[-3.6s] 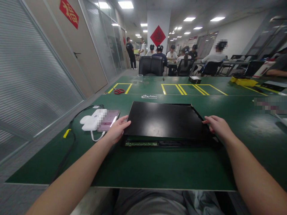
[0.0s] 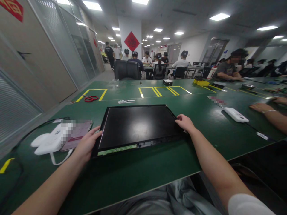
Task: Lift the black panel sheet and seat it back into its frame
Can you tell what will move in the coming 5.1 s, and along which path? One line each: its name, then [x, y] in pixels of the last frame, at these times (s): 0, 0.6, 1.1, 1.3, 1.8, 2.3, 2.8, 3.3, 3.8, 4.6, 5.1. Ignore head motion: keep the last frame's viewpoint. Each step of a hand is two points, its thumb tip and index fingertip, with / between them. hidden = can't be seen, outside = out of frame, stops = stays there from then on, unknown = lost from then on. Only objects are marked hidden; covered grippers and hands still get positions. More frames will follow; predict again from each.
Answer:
black glossy panel sheet: [141, 124] [141, 123] [141, 122] [140, 121] [144, 114] [152, 112] [187, 103] [189, 106] [191, 107] [188, 106] [174, 105]
left hand: [106, 132]/[103, 125] [108, 131]/[107, 124] [109, 133]/[108, 124] [109, 132]/[109, 121] [102, 128]/[103, 116] unknown
right hand: [176, 121]/[176, 120] [176, 121]/[176, 120] [176, 121]/[176, 118] [175, 118]/[175, 116] [179, 111]/[177, 110] [185, 112]/[180, 113] [193, 109]/[196, 110] [192, 113]/[196, 112] [193, 114]/[197, 113] [192, 112]/[195, 111] [192, 111]/[194, 108]

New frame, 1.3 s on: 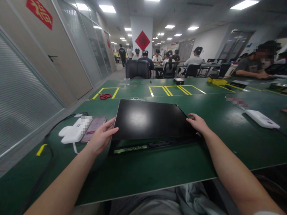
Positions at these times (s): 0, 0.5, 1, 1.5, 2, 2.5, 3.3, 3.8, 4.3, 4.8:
black glossy panel sheet: [151, 119] [155, 113] [163, 111] [202, 103] [203, 106] [205, 108] [202, 106] [187, 105] [165, 116] [148, 118]
left hand: [122, 128]/[122, 118] [116, 124]/[117, 112] unknown
right hand: [186, 119]/[187, 116] [192, 112]/[189, 110] [199, 112]/[193, 113] [208, 110]/[212, 111] [207, 114]/[212, 113] [208, 115]/[213, 114] [207, 113]/[211, 112] [207, 112]/[210, 109] unknown

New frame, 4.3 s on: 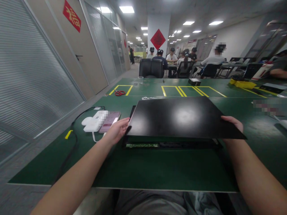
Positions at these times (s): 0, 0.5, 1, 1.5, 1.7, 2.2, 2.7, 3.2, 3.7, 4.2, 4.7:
black glossy panel sheet: [178, 116] [161, 117] [160, 118] [163, 119] [165, 121] [165, 122] stops
left hand: [130, 120]/[130, 117] [121, 116]/[125, 108] [124, 118]/[126, 110] [130, 120]/[129, 114] [132, 123]/[131, 116] [133, 123]/[133, 117] [134, 124]/[133, 118] [135, 126]/[134, 119] [135, 127]/[133, 121] [135, 125]/[134, 120] [133, 128]/[132, 124]

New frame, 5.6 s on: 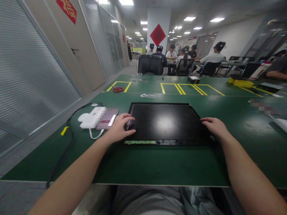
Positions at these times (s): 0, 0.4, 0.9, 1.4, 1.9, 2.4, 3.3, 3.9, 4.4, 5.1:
left hand: [134, 130]/[134, 121] [135, 138]/[138, 129] [134, 139]/[136, 133] [135, 137]/[137, 130] [128, 125]/[130, 119] [127, 125]/[130, 119] [129, 127]/[128, 122] [127, 122]/[133, 120] [131, 120]/[130, 113] [130, 120]/[126, 113]
right hand: [202, 122]/[199, 122] [199, 124]/[197, 123] [200, 124]/[197, 123] [201, 124]/[197, 123] [203, 127]/[197, 122] [205, 128]/[198, 121] [202, 124]/[199, 119] stops

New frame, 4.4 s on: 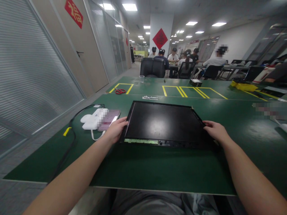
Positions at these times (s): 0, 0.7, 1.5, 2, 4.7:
black glossy panel sheet: [166, 122] [166, 121] [165, 120] [165, 115] [225, 115]
left hand: [132, 122]/[132, 115] [131, 122]/[127, 115] [133, 120]/[134, 114] [135, 125]/[135, 110] [135, 124]/[119, 126]
right hand: [204, 127]/[201, 123] [203, 127]/[201, 123] [203, 127]/[201, 123] [202, 123]/[201, 122] [230, 125]/[238, 124]

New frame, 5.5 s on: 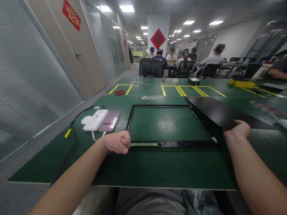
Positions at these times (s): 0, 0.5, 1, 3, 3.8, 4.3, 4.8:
black glossy panel sheet: [223, 112] [223, 112] [223, 112] [221, 110] [197, 106] [188, 107] [175, 114]
left hand: [127, 153]/[117, 140] [133, 123]/[120, 127] [131, 121]/[116, 125] [129, 152]/[120, 139] [126, 146]/[115, 136] [129, 117]/[113, 122] [131, 128]/[125, 129]
right hand: [231, 121]/[237, 120] [236, 120]/[239, 120] [237, 120]/[238, 120] [229, 119]/[235, 118] [230, 118]/[229, 112] [231, 118]/[228, 111] [221, 119]/[221, 113]

